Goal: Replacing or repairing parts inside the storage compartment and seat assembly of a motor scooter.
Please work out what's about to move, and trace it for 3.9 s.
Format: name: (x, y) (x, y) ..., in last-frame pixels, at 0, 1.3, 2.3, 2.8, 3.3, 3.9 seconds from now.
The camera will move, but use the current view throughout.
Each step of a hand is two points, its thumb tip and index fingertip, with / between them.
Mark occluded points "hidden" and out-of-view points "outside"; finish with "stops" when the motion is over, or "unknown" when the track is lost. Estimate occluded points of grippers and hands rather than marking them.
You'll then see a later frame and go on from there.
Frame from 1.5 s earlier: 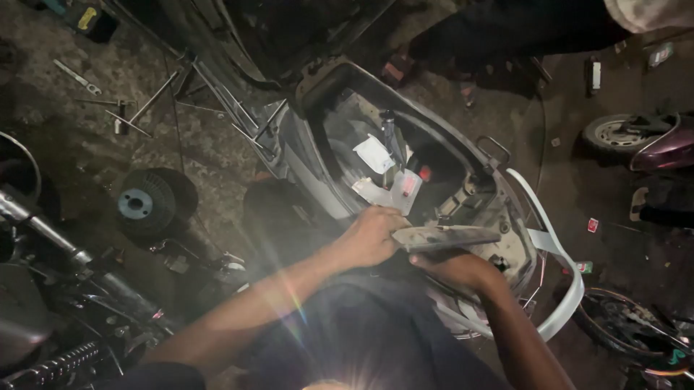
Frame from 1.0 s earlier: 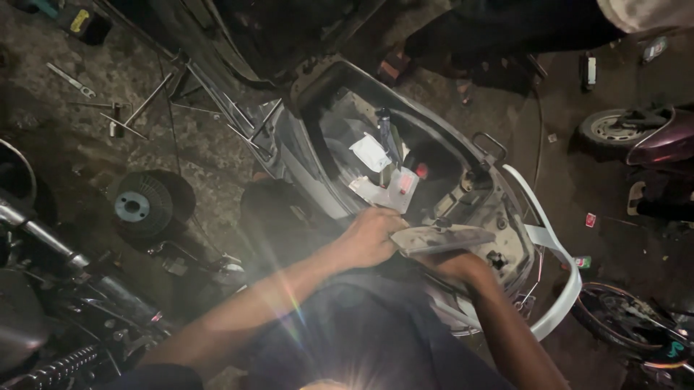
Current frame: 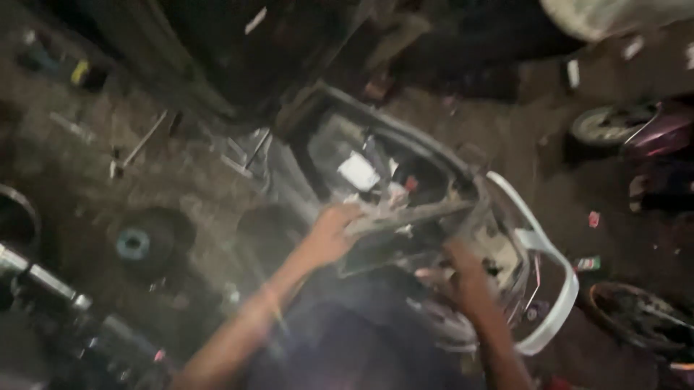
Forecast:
black metal box with hinged lid: (401, 238) hidden (428, 257) (372, 267) (377, 268) (369, 269)
left hand: (364, 232)/(371, 218) (342, 172)/(341, 171) (403, 275)/(436, 264) (336, 284)/(344, 281) (346, 286)/(345, 279) (329, 290)/(320, 291)

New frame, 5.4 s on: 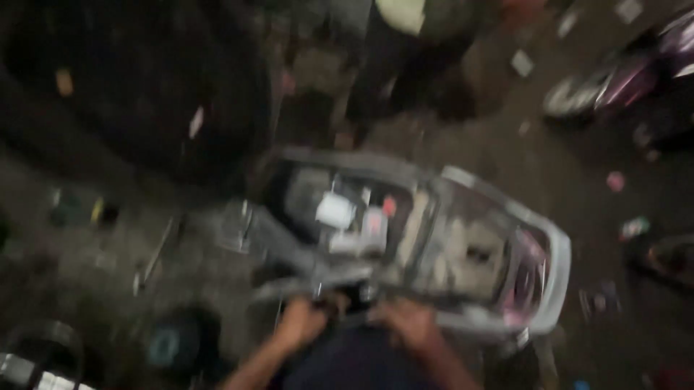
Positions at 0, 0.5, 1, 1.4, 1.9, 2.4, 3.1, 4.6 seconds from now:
black metal box with hinged lid: (334, 299) (335, 297) (336, 299) (339, 298) (330, 299) (328, 304) (324, 303) (322, 311)
left hand: (332, 312)/(339, 304) (346, 308)/(351, 293) (334, 320)/(350, 301) (348, 315)/(350, 301) (370, 309)/(372, 295) (373, 308)/(377, 289) (377, 307)/(379, 290) (373, 315)/(371, 298)

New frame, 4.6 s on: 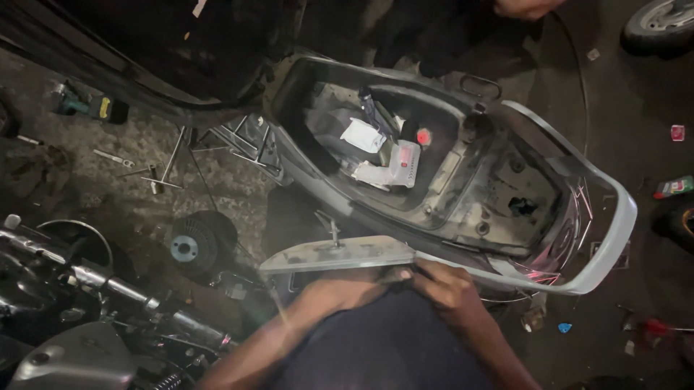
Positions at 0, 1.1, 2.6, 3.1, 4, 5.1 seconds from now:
right hand: (427, 285)/(411, 275) (427, 287)/(414, 275) (421, 294)/(410, 278) (421, 292)/(412, 277) (419, 297)/(411, 277) (418, 289)/(412, 280)

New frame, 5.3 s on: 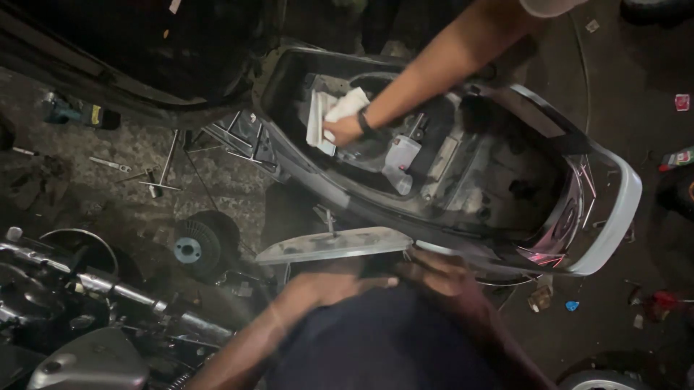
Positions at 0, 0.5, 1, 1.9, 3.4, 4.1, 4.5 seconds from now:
black metal box with hinged lid: (343, 253) (348, 248) (343, 255) (384, 197) (426, 179) (524, 211) (525, 212)
left hand: (394, 284)/(381, 252) (395, 295)/(376, 285) (398, 288)/(355, 282) (333, 174)/(357, 170) (330, 170)/(342, 177) (321, 192)/(331, 203) (368, 190)/(383, 192)
right hand: (414, 279)/(406, 267) (412, 288)/(398, 269) (414, 285)/(400, 272) (464, 228)/(455, 201) (466, 219)/(469, 215) (527, 244)/(537, 247) (522, 237)/(556, 240)

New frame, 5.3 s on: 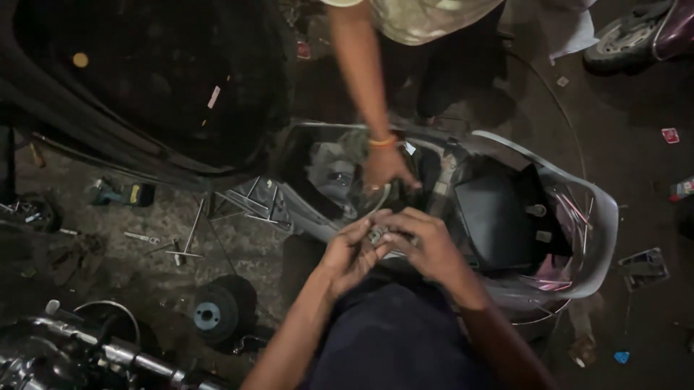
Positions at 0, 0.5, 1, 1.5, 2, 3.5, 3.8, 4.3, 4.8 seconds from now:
handful of small bolts and nuts: (376, 234) (374, 240) (373, 238) (374, 243) (372, 239) (354, 245) (362, 250) (366, 247) hidden
left hand: (364, 218)/(385, 214) (370, 232)/(381, 232) (366, 232)/(379, 225) (371, 235)/(376, 238) (366, 232)/(372, 232) (359, 245)/(349, 211) (370, 254)/(353, 210) (374, 256)/(363, 202) (388, 234)/(380, 193)
right hand: (385, 238)/(379, 217) (380, 240)/(376, 226) (375, 242)/(373, 228) (380, 240)/(379, 227) (382, 238)/(381, 229) (367, 241)/(358, 227) (369, 249)/(357, 236) (383, 256)/(366, 237) (391, 245)/(389, 226)

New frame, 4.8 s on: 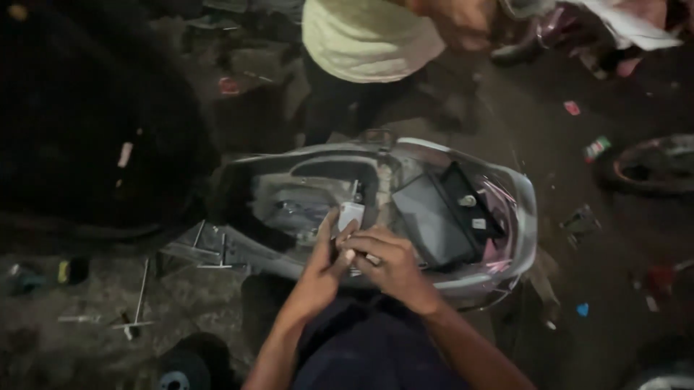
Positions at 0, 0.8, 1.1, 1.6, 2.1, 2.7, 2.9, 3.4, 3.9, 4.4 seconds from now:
black metal box with hinged lid: (445, 217) (431, 207) (431, 215) (425, 234) (421, 242) (417, 243) (421, 256) (433, 256) (442, 257) (438, 261)
left hand: (349, 248)/(337, 210) (408, 205)/(395, 221) (421, 206)/(405, 213) (393, 238)/(385, 229) (395, 249)/(387, 225) (403, 255)/(386, 228) (412, 264)/(387, 230) (421, 269)/(397, 231) (428, 278)/(392, 230) (391, 243)/(380, 244)
right hand: (352, 259)/(347, 240) (448, 214)/(451, 207) (417, 231)/(421, 218) (411, 253)/(406, 240) (415, 266)/(410, 258) (411, 282)/(401, 260) (401, 281)/(390, 273) (414, 276)/(401, 273) (417, 277)/(404, 276) (411, 274)/(401, 270)

